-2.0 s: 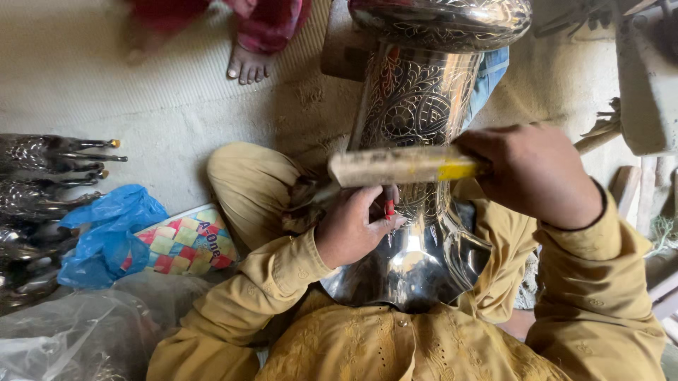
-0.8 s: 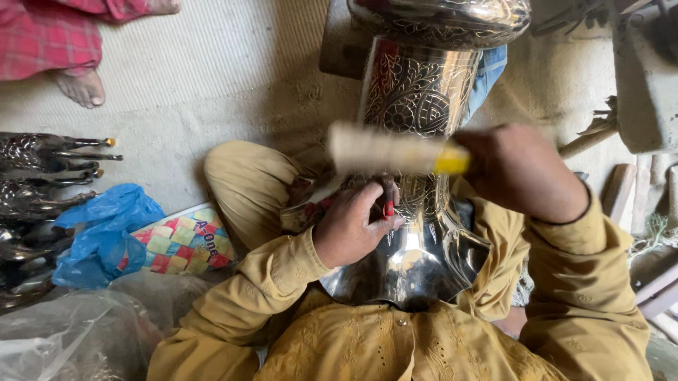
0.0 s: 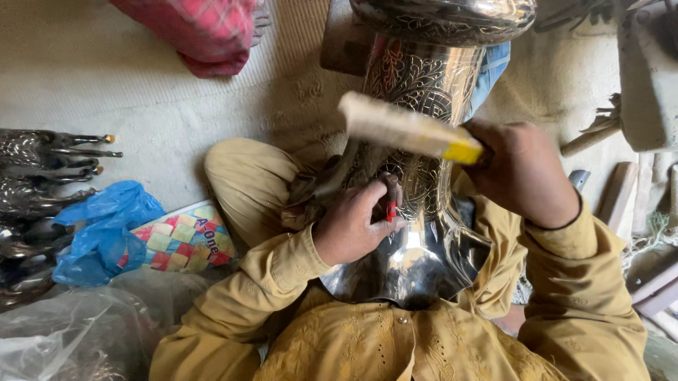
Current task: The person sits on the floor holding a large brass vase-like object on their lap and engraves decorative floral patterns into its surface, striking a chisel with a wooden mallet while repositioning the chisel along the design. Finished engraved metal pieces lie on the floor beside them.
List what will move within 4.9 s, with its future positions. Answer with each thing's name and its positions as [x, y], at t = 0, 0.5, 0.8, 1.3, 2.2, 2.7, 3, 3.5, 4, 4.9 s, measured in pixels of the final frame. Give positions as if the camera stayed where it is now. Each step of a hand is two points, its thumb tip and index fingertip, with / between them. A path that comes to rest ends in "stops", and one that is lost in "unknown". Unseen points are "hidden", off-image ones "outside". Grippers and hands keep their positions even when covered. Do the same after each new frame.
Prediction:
large engraved brass vase: [415, 157] [415, 157] [404, 152] [398, 134] [404, 134] stops
wooden mallet stick with yellow band: [418, 132] [415, 158] [441, 140] [475, 120] [464, 128] [440, 158] [448, 163] [479, 154] [485, 148] [494, 151]
small chisel with red grip: [392, 211] [395, 210] [366, 178] [391, 190] [391, 194] [392, 198] [392, 201] [399, 206] [399, 192] [399, 196]
left hand: [405, 223]/[395, 205] [406, 227]/[399, 202] [386, 195]/[374, 175] [396, 213]/[408, 177] [399, 215]/[406, 173] [400, 220]/[404, 177] [401, 226]/[410, 193] [395, 233]/[415, 201] [400, 217]/[423, 174] [398, 221]/[419, 183]
right hand: [467, 146]/[460, 140] [464, 165]/[452, 147] [459, 187]/[462, 151] [470, 177]/[479, 149] [470, 172]/[474, 152] [471, 197]/[466, 177] [468, 194]/[465, 171] [475, 192]/[474, 180] [475, 188]/[483, 172] [475, 183]/[481, 166]

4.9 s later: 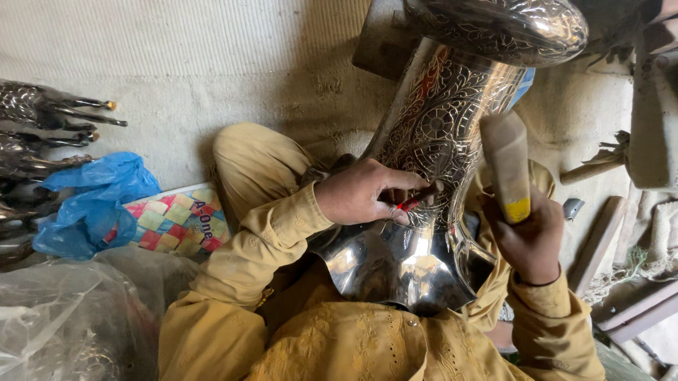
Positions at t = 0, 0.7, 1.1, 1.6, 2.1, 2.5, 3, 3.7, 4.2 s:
wooden mallet stick with yellow band: [509, 169] [488, 179] [492, 158] [453, 179] [455, 176] [450, 176] [478, 145] [439, 134] [433, 132]
small chisel with red grip: [410, 202] [407, 202] [405, 202] [403, 206] [403, 204] [402, 207] [393, 192] stops
left hand: [406, 227]/[433, 191] [403, 226]/[427, 189] [407, 227]/[427, 184] [404, 231]/[426, 198] [403, 228]/[418, 193] [404, 233]/[424, 199] [402, 213]/[401, 180] stops
right hand: [486, 198]/[494, 182] [480, 205]/[482, 196] [483, 196]/[489, 183] [476, 211]/[481, 191] [474, 206]/[482, 190] [469, 214]/[474, 195] [480, 205]/[499, 168] [497, 173]/[500, 155] [501, 168]/[500, 157]

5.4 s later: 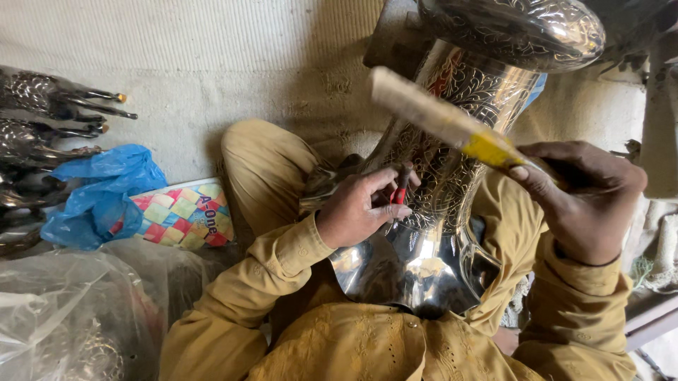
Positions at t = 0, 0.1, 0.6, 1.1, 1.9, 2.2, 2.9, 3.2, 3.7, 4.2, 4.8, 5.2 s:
wooden mallet stick with yellow band: [453, 127] [445, 147] [445, 159] [463, 125] [448, 151] [449, 150] [450, 172] [456, 176] [472, 155] [483, 175] [471, 200] [475, 166]
small chisel with red grip: [398, 195] [399, 195] [399, 194] [398, 198] [397, 198] [398, 202] [399, 203] [401, 209] [395, 182] [408, 195] [412, 211] [396, 186]
left hand: [411, 214]/[414, 183] [411, 214]/[412, 187] [410, 217]/[409, 187] [410, 220]/[408, 188] [407, 218]/[411, 189] [407, 223]/[408, 194] [406, 226]/[411, 195] [406, 230]/[413, 201] [401, 209]/[409, 177] [407, 222]/[430, 193] [404, 231]/[442, 208] [403, 210]/[408, 179]
right hand: [512, 176]/[516, 167] [509, 182]/[511, 173] [506, 180]/[510, 172] [517, 172]/[521, 164] [515, 176]/[517, 171] [512, 192]/[513, 183] [511, 198]/[521, 185] [514, 217]/[523, 202] [521, 202]/[530, 190] [547, 228]/[553, 212] [514, 242]/[524, 230] [518, 209]/[529, 202]

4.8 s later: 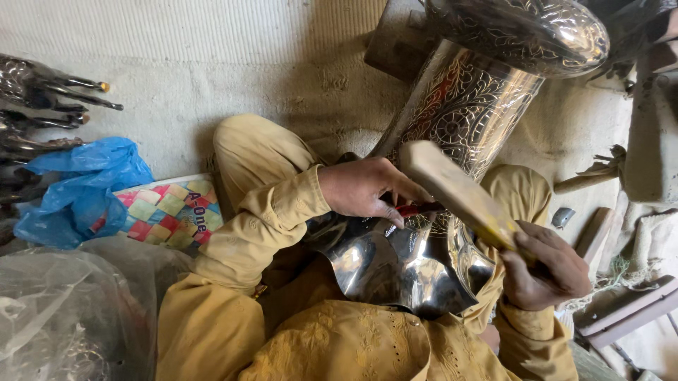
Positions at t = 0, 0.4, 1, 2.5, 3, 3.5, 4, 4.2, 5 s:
wooden mallet stick with yellow band: [466, 201] [470, 167] [455, 110] [457, 167] [464, 168] [499, 172] [479, 199] [519, 201] [515, 204]
small chisel with red grip: [409, 211] [394, 186] [388, 182] [399, 196] [397, 190] [409, 201] [418, 215] [420, 216] [424, 219]
left hand: [400, 231]/[439, 208] [400, 210]/[406, 179] [399, 203]/[398, 165] [403, 221]/[414, 195] [405, 214]/[411, 185] [416, 222]/[425, 181] [421, 238]/[446, 201] [417, 237]/[446, 202] [418, 238]/[455, 210]
right hand: [508, 243]/[517, 231] [511, 210]/[521, 203] [511, 154]/[515, 151] [510, 195]/[517, 190] [519, 206]/[526, 193] [538, 222]/[542, 214] [526, 242]/[532, 237] [549, 260]/[550, 253] [545, 267]/[552, 254]

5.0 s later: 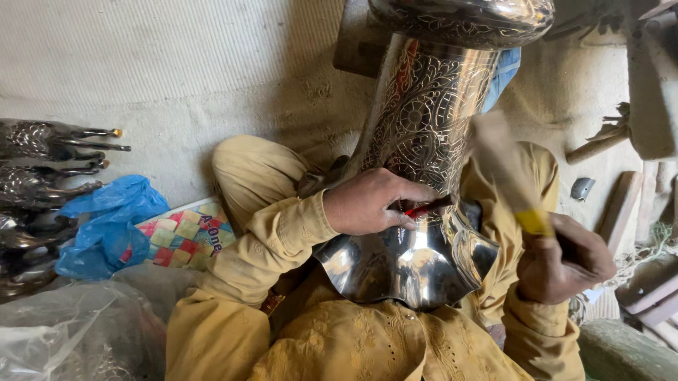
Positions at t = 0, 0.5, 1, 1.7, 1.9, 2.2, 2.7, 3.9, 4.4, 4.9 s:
large engraved brass vase: [422, 140] [422, 140] [422, 140] [422, 140] [422, 140] [422, 140] [422, 140] [411, 153] [393, 152] [413, 132]
wooden mallet stick with yellow band: [514, 182] [489, 142] [437, 146] [426, 160] [445, 141] [459, 155] [473, 132] [524, 191] [469, 205] [514, 201]
small chisel with red grip: [420, 211] [399, 194] [396, 197] [397, 200] [404, 198] [405, 198] [404, 198] [276, 205] [224, 156] [376, 193]
left hand: [417, 230]/[449, 197] [410, 214]/[410, 169] [411, 212]/[400, 190] [408, 215]/[398, 194] [415, 219]/[421, 174] [416, 219]/[421, 178] [411, 221]/[413, 186] [296, 194]/[280, 194] [243, 148]/[226, 149] [389, 208]/[391, 181]
right hand: [553, 244]/[561, 229] [530, 189]/[540, 181] [504, 169]/[508, 162] [488, 180]/[496, 158] [506, 164]/[515, 154] [528, 177]/[538, 172] [542, 170]/[545, 166] [487, 241]/[517, 222] [459, 268]/[466, 230] [504, 256]/[493, 229]

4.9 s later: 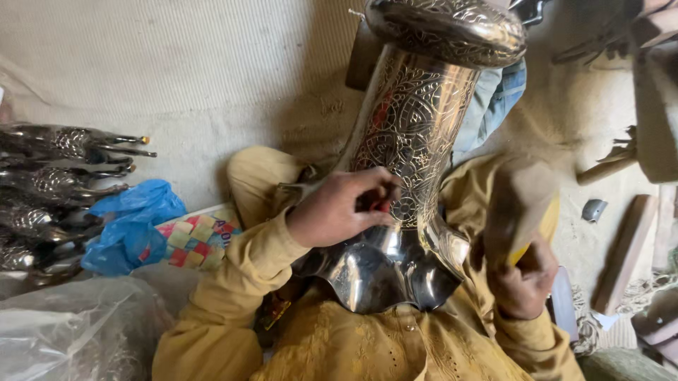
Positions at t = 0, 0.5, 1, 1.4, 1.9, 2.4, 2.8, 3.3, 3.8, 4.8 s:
large engraved brass vase: [408, 146] [410, 130] stops
wooden mallet stick with yellow band: [517, 217] [472, 170] [446, 181] [439, 179] [449, 185] [465, 177] [455, 184] [485, 164] [448, 186] [480, 162]
small chisel with red grip: [381, 203] [394, 203] [392, 206] [391, 209] [396, 212] [391, 204] [396, 205] stops
left hand: [393, 219]/[396, 193] [397, 221]/[404, 180] [399, 222]/[395, 191] [397, 228]/[394, 198] [400, 234]/[404, 195] [398, 224]/[404, 182] [396, 225]/[406, 185] [401, 222]/[409, 177] [398, 226]/[405, 184] [397, 227]/[402, 185]
right hand: [505, 271]/[496, 244] [506, 215]/[510, 195] [482, 220]/[489, 193] [481, 217]/[484, 196] [484, 219]/[498, 202] [492, 219]/[498, 205] [493, 221]/[506, 208] [517, 211]/[525, 202] [482, 226]/[494, 210] [514, 209]/[519, 198]

